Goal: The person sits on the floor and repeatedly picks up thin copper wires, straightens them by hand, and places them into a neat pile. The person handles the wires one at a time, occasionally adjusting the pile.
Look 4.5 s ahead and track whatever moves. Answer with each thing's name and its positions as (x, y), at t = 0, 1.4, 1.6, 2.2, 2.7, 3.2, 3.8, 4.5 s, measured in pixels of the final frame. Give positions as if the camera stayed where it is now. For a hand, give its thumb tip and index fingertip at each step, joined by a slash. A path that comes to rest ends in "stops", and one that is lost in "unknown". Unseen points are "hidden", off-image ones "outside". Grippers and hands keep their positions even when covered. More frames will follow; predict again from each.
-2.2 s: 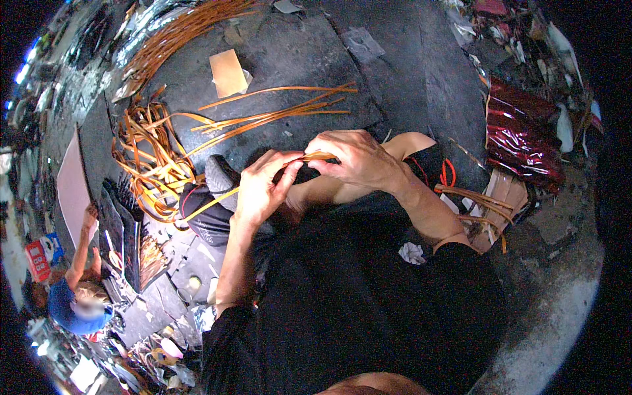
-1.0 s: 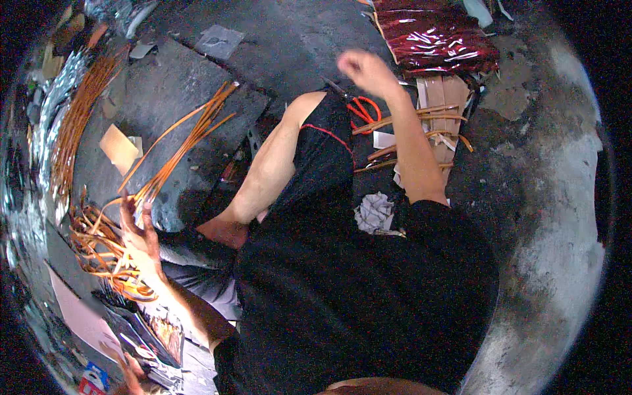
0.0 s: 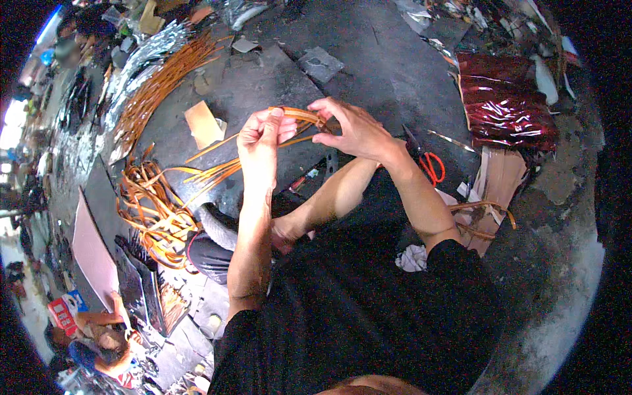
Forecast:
thin copper-colored strip: (314, 120) (272, 152) (270, 153) (259, 163) (237, 174) (211, 192) (218, 190) (241, 218)
thin copper-colored strip: (311, 116) (350, 103) (345, 108) stops
left hand: (274, 111)/(281, 112) (237, 153)/(238, 147) (230, 151)/(231, 146) (219, 172)/(219, 155) (178, 183)/(185, 175) (119, 221)/(122, 208) (107, 230)/(109, 226) (239, 218)/(232, 206)
right hand: (318, 138)/(315, 110) (267, 141)/(259, 118) (253, 170)/(252, 148) (246, 177)/(240, 159) (230, 183)/(226, 173) (262, 188)/(257, 180) (300, 173)/(298, 166) (253, 216)/(251, 211)

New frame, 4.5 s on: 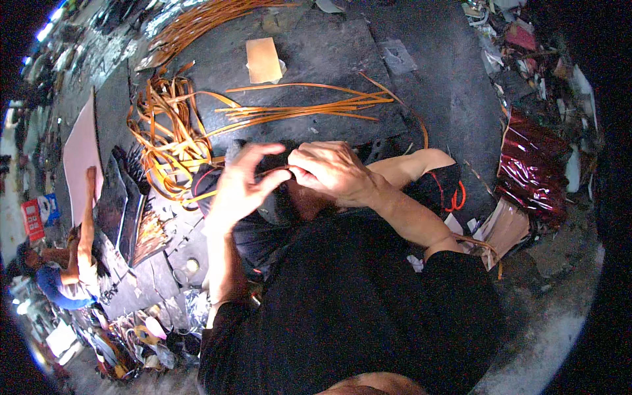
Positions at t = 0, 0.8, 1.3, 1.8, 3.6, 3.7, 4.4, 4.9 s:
thin copper-colored strip: (276, 169) (293, 172) (301, 172) (297, 176) hidden hidden hidden hidden
thin copper-colored strip: (405, 105) (405, 105) (405, 105) (405, 105) (333, 118) (331, 116) (290, 123) (270, 131)
left hand: (282, 167)/(278, 152) (324, 167)/(322, 160) (322, 170)/(320, 163) (335, 174)/(335, 167) (319, 108)/(324, 94) (311, 107)/(318, 95) (189, 106)/(208, 92) (129, 123)/(136, 110)
right hand: (298, 171)/(300, 165) (335, 167)/(339, 158) (364, 162)/(367, 156) (354, 171)/(353, 165) (337, 124)/(344, 105) (332, 122)/(339, 106) (311, 136)/(321, 123) (333, 150)/(338, 139)

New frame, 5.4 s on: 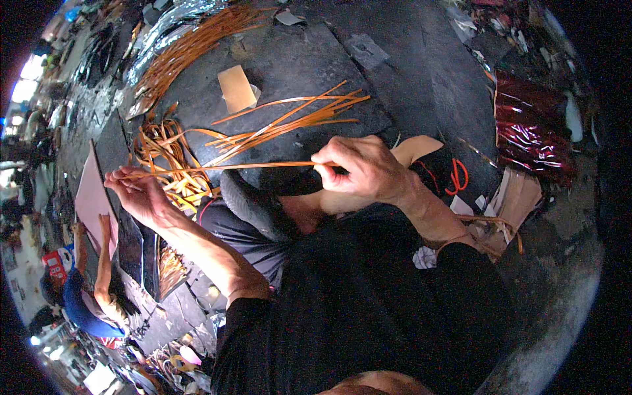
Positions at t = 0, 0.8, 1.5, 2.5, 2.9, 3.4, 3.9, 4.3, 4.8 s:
thin copper-colored strip: (242, 166) (268, 171) (266, 170) (265, 177) (281, 170) (299, 167) (309, 166) (313, 164) (300, 169)
left hand: (106, 190)/(108, 185) (125, 197)/(117, 198) (307, 178)/(301, 179) (318, 185)/(318, 186) (308, 174)/(305, 158) (325, 166)/(324, 155) (329, 164)/(327, 158) (326, 162)/(323, 157) (337, 162)/(334, 157)
right hand: (323, 167)/(324, 159) (341, 165)/(345, 162) (331, 171)/(332, 165) (317, 180)/(321, 174) (327, 161)/(329, 159) (341, 165)/(338, 152) (344, 160)/(346, 151) (360, 156)/(363, 147) (359, 157)/(360, 147)

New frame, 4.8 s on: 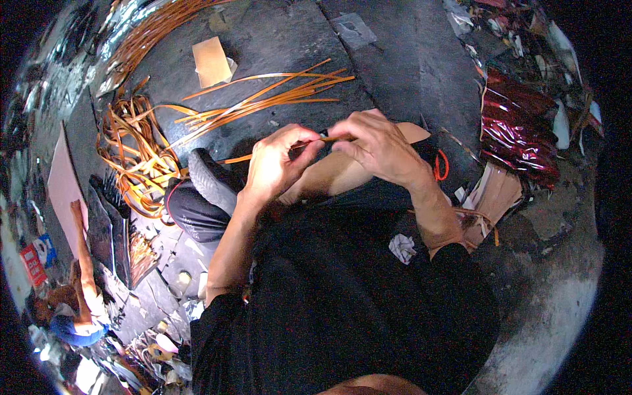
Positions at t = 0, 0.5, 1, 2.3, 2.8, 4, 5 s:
thin copper-colored strip: (276, 149) (275, 91) (284, 89) hidden hidden hidden hidden
thin copper-colored strip: (474, 212) (474, 212) (474, 212) (470, 140) (297, 78) (205, 116) (194, 92)
left hand: (319, 144)/(315, 139) (175, 129)/(174, 126) (210, 129)/(210, 115) (295, 125)/(302, 110) (244, 69)/(250, 70) (133, 122)/(153, 104) (149, 114)/(169, 74)
right hand: (343, 141)/(345, 131) (401, 73)/(399, 68) (271, 111)/(275, 90) (473, 142)/(470, 142) (310, 96)/(311, 73) (200, 124)/(202, 106) (238, 112)/(248, 96)

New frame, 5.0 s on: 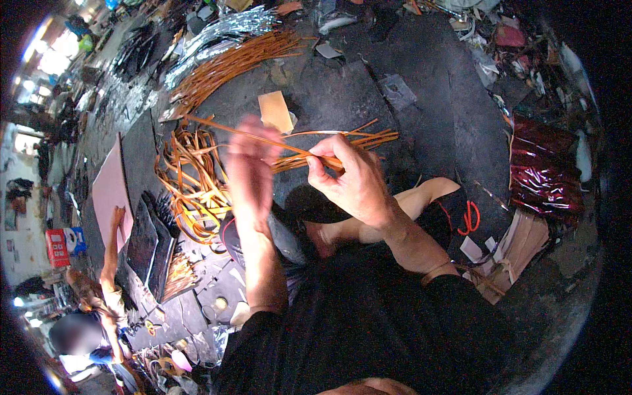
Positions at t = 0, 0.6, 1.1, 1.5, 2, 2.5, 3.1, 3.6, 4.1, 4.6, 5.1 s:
thin copper-colored strip: (281, 145) (278, 165) (272, 171) (268, 173) (279, 177) (284, 178) (342, 148) hidden hidden hidden hidden
thin copper-colored strip: hidden hidden hidden hidden hidden hidden hidden (463, 273) (474, 267) (457, 179) (393, 168)
left hand: (237, 154)/(252, 125) (259, 162)/(263, 158) (228, 166)/(230, 155) (285, 173)/(285, 168) (253, 175)/(254, 171) (227, 174)/(229, 168) (235, 157)/(241, 158) (265, 160)/(267, 153) (280, 161)/(283, 153) (364, 172)/(368, 160) (334, 147)/(339, 146)
right hand: (308, 164)/(317, 154) (306, 181)/(309, 168) (321, 187)/(325, 178) (304, 185)/(309, 173) (333, 192)/(336, 182) (349, 195)/(354, 183) (424, 131)/(422, 120) (473, 262)/(474, 253) (466, 257)/(468, 246) (465, 185)/(460, 183) (351, 167)/(354, 145)

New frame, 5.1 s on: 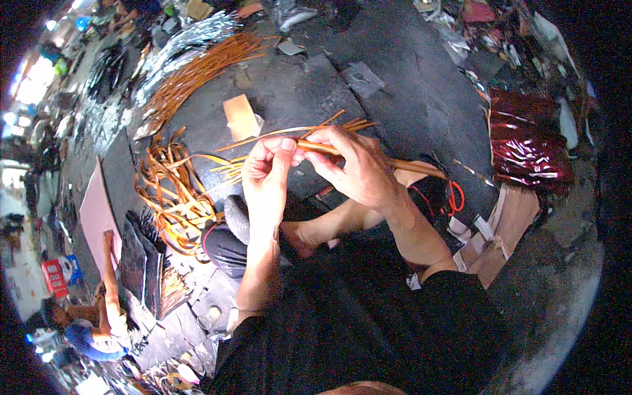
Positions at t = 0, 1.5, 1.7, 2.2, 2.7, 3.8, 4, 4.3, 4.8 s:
thin copper-colored strip: (355, 157) (267, 163) (249, 166) (243, 172) (240, 182) (242, 178) (244, 180) (255, 167) (273, 159)
left hand: (291, 144)/(297, 142) (172, 172)/(193, 138) (253, 171)/(256, 158) (251, 173)/(256, 170) (192, 178)/(198, 174) (234, 180)/(235, 175) (245, 183)/(248, 178) (195, 184)/(199, 173) (220, 173)/(218, 167)
right hand: (310, 162)/(311, 139) (290, 175)/(295, 164) (273, 176)/(278, 163) (275, 186)/(279, 174) (311, 194)/(312, 187) (319, 190)/(323, 183) (313, 183)/(318, 169) (336, 154)/(337, 150) (316, 155)/(307, 119)

